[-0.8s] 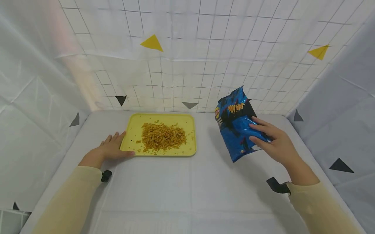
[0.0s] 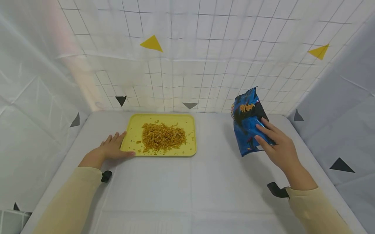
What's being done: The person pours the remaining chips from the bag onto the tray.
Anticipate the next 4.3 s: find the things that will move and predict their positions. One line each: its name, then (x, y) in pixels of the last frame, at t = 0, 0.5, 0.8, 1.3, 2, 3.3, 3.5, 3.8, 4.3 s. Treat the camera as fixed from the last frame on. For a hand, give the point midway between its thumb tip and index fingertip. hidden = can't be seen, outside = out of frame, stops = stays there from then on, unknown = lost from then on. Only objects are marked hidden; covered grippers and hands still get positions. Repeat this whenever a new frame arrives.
blue chip bag: (250, 122) (259, 122) (254, 127) (250, 128) (252, 122) (237, 127) (237, 129) (236, 132) (235, 133)
right hand: (260, 132) (266, 133) (264, 136) (260, 135) (262, 129) (238, 132) (232, 135) (224, 139) (220, 140)

